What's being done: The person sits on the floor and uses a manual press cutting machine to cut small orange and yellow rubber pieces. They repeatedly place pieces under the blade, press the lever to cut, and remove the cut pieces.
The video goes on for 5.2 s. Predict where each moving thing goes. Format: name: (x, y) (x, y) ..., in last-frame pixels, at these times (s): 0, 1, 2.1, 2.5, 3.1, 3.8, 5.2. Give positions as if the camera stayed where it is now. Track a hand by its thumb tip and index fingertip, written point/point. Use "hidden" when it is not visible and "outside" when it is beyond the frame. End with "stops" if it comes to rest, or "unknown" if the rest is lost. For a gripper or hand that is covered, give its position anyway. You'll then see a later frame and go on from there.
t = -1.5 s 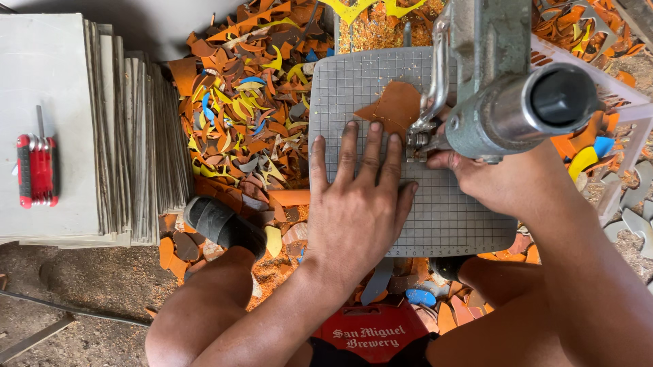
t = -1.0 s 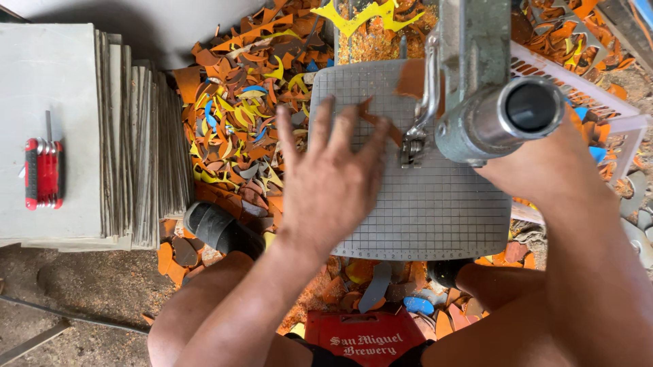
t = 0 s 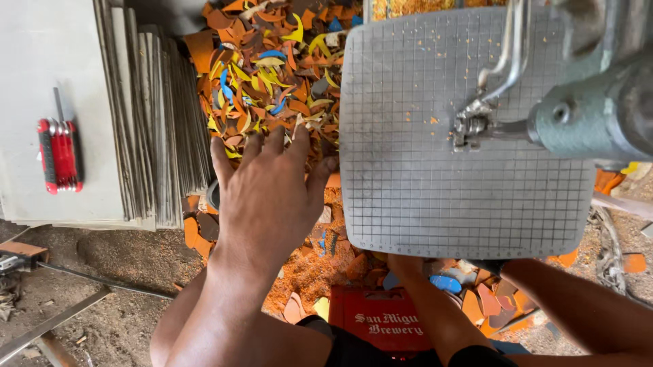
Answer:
bright orange rubber piece: hidden hidden (470, 199) (469, 187) (471, 180) (472, 169) (482, 158)
left hand: (325, 161)/(300, 128) (327, 182)/(304, 144) (440, 253)/(435, 222) (444, 239)/(440, 206) (445, 225)/(443, 195) (458, 212)/(455, 185) (470, 229)/(443, 159)
right hand: (369, 245)/(381, 214) (370, 219)/(383, 189) (506, 233)/(499, 202) (492, 216)/(489, 192) (493, 206)/(488, 188) (497, 188)/(490, 172) (601, 108)/(610, 92)

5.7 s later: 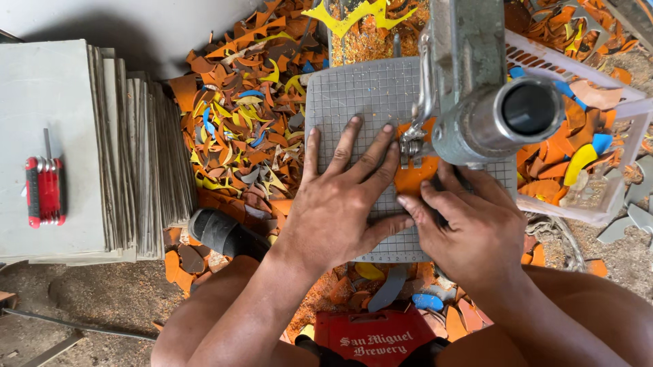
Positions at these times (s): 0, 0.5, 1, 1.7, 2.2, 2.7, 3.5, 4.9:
bright orange rubber piece: (414, 163) (413, 148) (403, 126) (391, 93) (397, 109) hidden hidden hidden
left hand: (410, 225)/(394, 147) (414, 220)/(391, 141) (417, 215)/(383, 141) (415, 193)/(379, 131) (378, 162)/(390, 137) (272, 116)/(234, 76) (327, 191)/(304, 143) (398, 258)/(387, 216)
right hand: (407, 199)/(426, 182) (416, 190)/(432, 174) (425, 176)/(438, 142) (453, 149)/(450, 126) (462, 113)/(471, 83) (533, 133)/(547, 113) (294, 220)/(299, 208) (424, 237)/(429, 206)

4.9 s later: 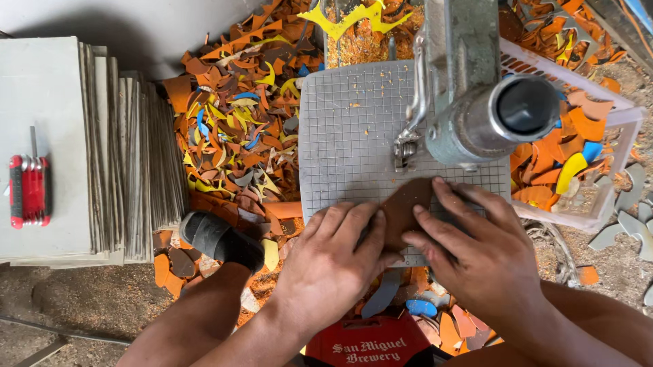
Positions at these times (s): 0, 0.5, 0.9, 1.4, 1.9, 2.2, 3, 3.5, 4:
dark brown rubber piece: (405, 210) (399, 199) (398, 197) (390, 199) (398, 196) (399, 193) (401, 188) (405, 186) (413, 177)
left hand: (391, 262)/(380, 219) (389, 244)/(376, 206) (388, 244)/(375, 206) (384, 244)/(352, 178) (386, 244)/(375, 202) (387, 238)/(378, 200) (397, 231)/(386, 193) (414, 221)/(393, 185) (428, 204)/(401, 176)
right hand: (418, 241)/(423, 210) (407, 229)/(412, 197) (404, 225)/(414, 198) (404, 224)/(416, 199) (402, 225)/(417, 199) (401, 221)/(418, 197) (410, 211)/(419, 192) (430, 200)/(424, 180) (435, 173)/(423, 144)

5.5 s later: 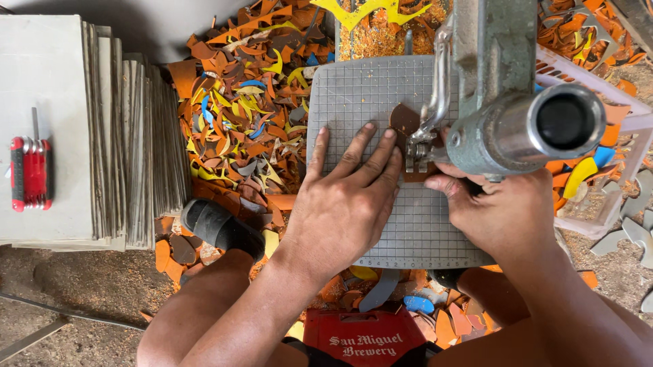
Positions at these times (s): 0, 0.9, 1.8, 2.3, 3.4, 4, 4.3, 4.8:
dark brown rubber piece: (410, 135) (402, 115) hidden hidden hidden hidden hidden hidden
curved orange rubber piece: hidden hidden hidden hidden (481, 302) (407, 243) (408, 231) (406, 215)
left hand: (389, 191)/(395, 155) (385, 178)/(387, 138) (331, 118)/(349, 102) (329, 199)/(310, 145) (323, 205)/(311, 159) (378, 253)/(380, 212) (382, 247)/(383, 198) (392, 264)/(384, 211)
right hand: (437, 179)/(439, 159) (449, 149)/(447, 126) (512, 121)/(539, 88) (394, 228)/(396, 210) (510, 295)/(505, 266) (430, 274)/(443, 208) (428, 257)/(445, 192) (429, 244)/(436, 215)

